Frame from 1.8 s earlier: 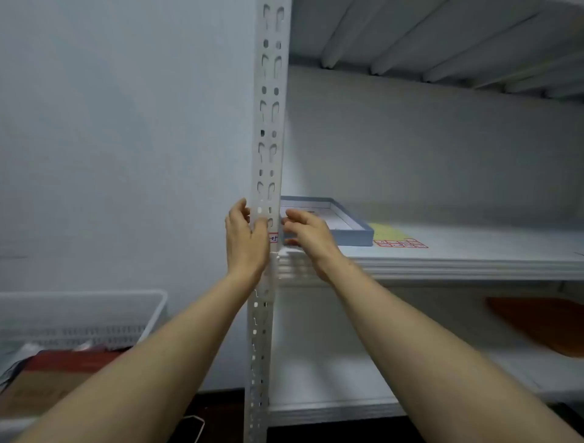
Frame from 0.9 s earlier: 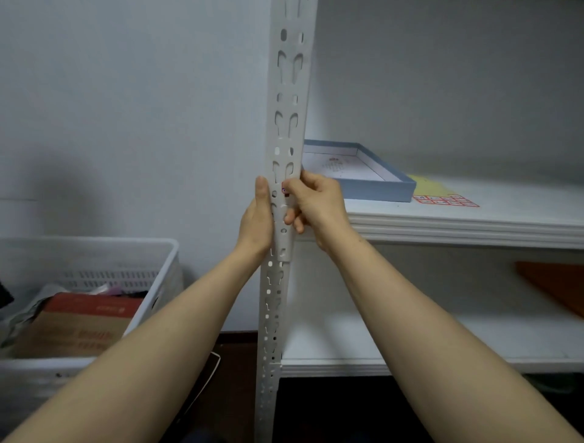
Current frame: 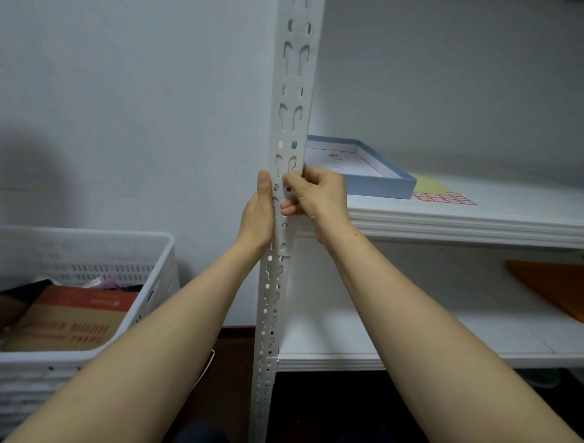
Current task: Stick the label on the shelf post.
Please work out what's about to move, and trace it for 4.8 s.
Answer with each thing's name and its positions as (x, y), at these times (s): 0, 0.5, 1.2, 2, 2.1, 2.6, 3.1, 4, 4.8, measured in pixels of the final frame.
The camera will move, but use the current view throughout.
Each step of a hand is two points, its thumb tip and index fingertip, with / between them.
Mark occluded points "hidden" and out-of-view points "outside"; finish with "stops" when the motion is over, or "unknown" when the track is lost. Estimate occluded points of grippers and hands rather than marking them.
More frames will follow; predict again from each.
left hand: (260, 169)/(293, 179) (260, 169)/(296, 186) (261, 171)/(294, 185) (261, 170)/(295, 183) (261, 171)/(295, 192) (260, 170)/(292, 196) (265, 167)/(297, 187) (261, 170)/(293, 185) (262, 170)/(290, 178)
right hand: (286, 180)/(281, 181) (286, 181)/(282, 179) (288, 179)/(286, 183) (285, 176)/(284, 182) (288, 181)/(284, 184) (284, 182)/(282, 184) (283, 179)/(281, 185) (286, 173)/(284, 187) (289, 173)/(293, 171)

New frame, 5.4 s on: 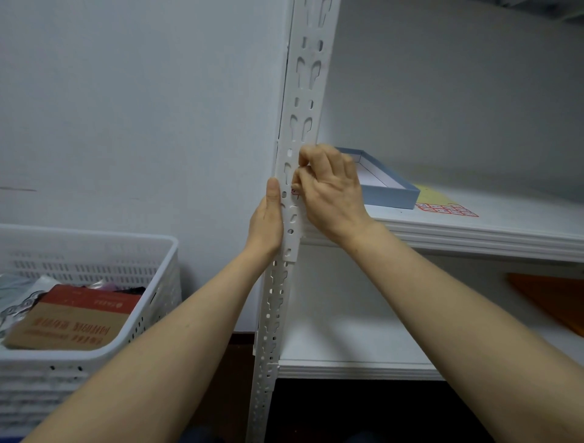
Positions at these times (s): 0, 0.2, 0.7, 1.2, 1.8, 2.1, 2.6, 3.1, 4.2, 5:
left hand: (271, 176)/(302, 187) (271, 176)/(302, 187) (270, 177)/(302, 189) (271, 176)/(303, 187) (270, 175)/(304, 189) (269, 177)/(301, 187) (289, 191)/(275, 172) (300, 182)/(292, 180) (292, 172)/(285, 181) (302, 179)/(296, 181)
right hand: (303, 174)/(303, 178) (305, 172)/(301, 168) (308, 171)/(302, 170) (303, 175)/(302, 176) (302, 180)/(303, 179) (301, 180)/(304, 182) (319, 141)/(311, 141) (313, 149)/(294, 151) (311, 149)/(295, 160) (317, 151)/(298, 154)

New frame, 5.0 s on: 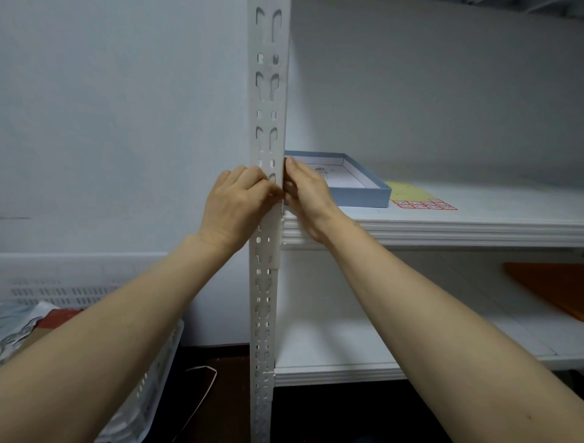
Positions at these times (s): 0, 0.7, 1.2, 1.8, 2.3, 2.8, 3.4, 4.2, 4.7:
tiny torn label scrap: hidden hidden (320, 183) (340, 168) (354, 157) (349, 160) hidden hidden hidden
left hand: (275, 187)/(269, 190) (243, 162)/(244, 167) (316, 181)/(318, 186) (344, 154)/(359, 162) (332, 146)/(345, 156) (354, 159)/(342, 152) (335, 156)/(332, 164) (332, 151)/(348, 156) (339, 152)/(352, 157)
right hand: (287, 159)/(269, 163) (293, 161)/(271, 169) (346, 160)/(326, 172) (358, 166)/(362, 157) (357, 158)/(357, 162) (356, 154)/(349, 160) (361, 154)/(353, 159) (339, 153)/(345, 153) (367, 144)/(368, 156)

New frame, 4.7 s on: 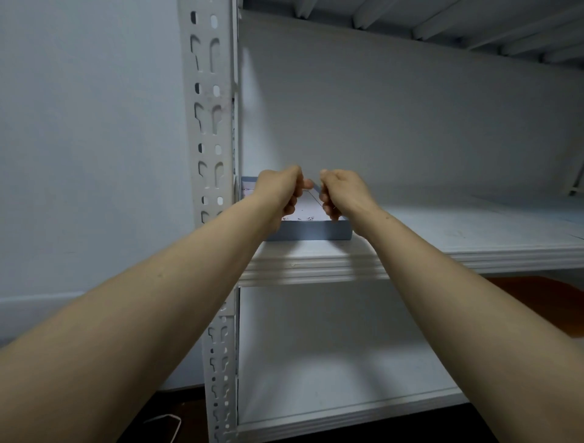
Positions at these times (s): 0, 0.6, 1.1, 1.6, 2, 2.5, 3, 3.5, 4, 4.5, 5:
left hand: (296, 185)/(310, 189) (296, 187)/(297, 190) (293, 184)/(303, 187) (253, 125)/(267, 163) (184, 167)/(188, 163) (196, 168)/(230, 187) (194, 172)/(221, 185) (193, 173)/(221, 187) (193, 172)/(224, 188) (193, 168)/(225, 186) (193, 166)/(237, 199)
right hand: (326, 175)/(327, 189) (311, 194)/(307, 195) (315, 205)/(308, 197) (269, 197)/(264, 190) (240, 241)/(226, 213) (214, 239)/(210, 216) (209, 232)/(211, 222) (209, 233)/(212, 222) (216, 232)/(212, 218) (220, 225)/(222, 216) (229, 217)/(227, 230)

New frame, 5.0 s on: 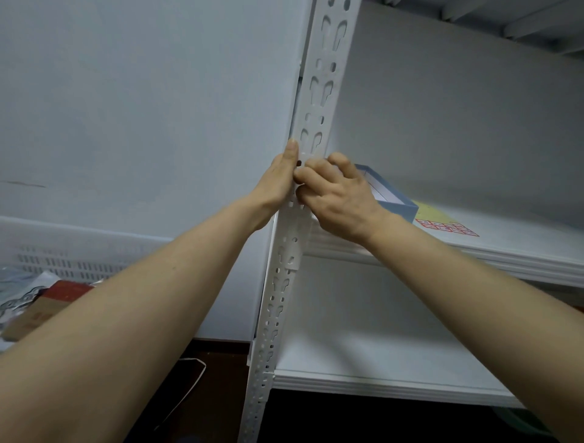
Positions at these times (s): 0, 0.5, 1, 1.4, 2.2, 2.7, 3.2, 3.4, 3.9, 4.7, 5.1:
small red-bordered white label: (305, 202) (305, 202) (305, 202) (305, 202) hidden hidden hidden hidden hidden (367, 160) (401, 162)
left hand: (297, 132)/(319, 168) (296, 142)/(322, 171) (289, 148)/(309, 168) (289, 151)/(314, 163) (287, 152)/(312, 167) (285, 151)/(313, 164) (285, 152)/(314, 162) (287, 152)/(314, 163) (286, 154)/(308, 168) (332, 142)/(350, 144) (397, 166)/(395, 147)
right hand: (317, 181)/(311, 193) (305, 181)/(306, 193) (306, 180)/(299, 184) (295, 160)/(303, 165) (311, 183)/(309, 191) (311, 182)/(307, 184) (322, 182)/(322, 199) (319, 176)/(316, 193) (316, 182)/(302, 178) (387, 169)/(373, 164) (417, 174)/(404, 167)

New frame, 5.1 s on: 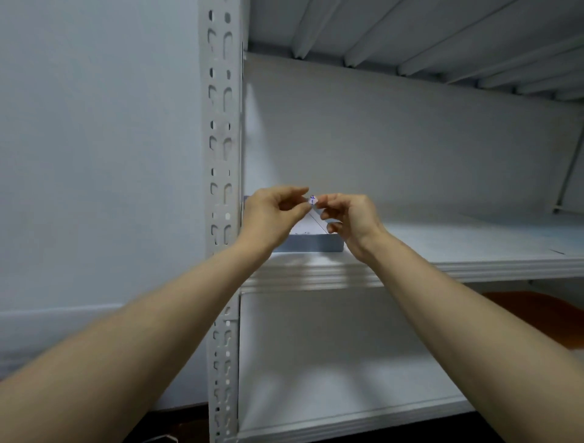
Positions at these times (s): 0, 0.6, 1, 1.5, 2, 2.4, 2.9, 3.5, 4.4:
left hand: (307, 204)/(305, 186) (318, 203)/(315, 194) (317, 197)/(316, 197) (314, 207)/(316, 209) (305, 190)/(314, 204) (310, 195)/(315, 202) (313, 195)/(315, 202) (306, 201)/(305, 204) (305, 197)/(309, 191)
right hand: (331, 207)/(315, 204) (330, 217)/(318, 208) (339, 209)/(320, 197) (319, 207)/(322, 190) (311, 199)/(313, 194) (320, 192)/(323, 194) (315, 181)/(318, 201) (324, 222)/(312, 210) (311, 189)/(303, 199)

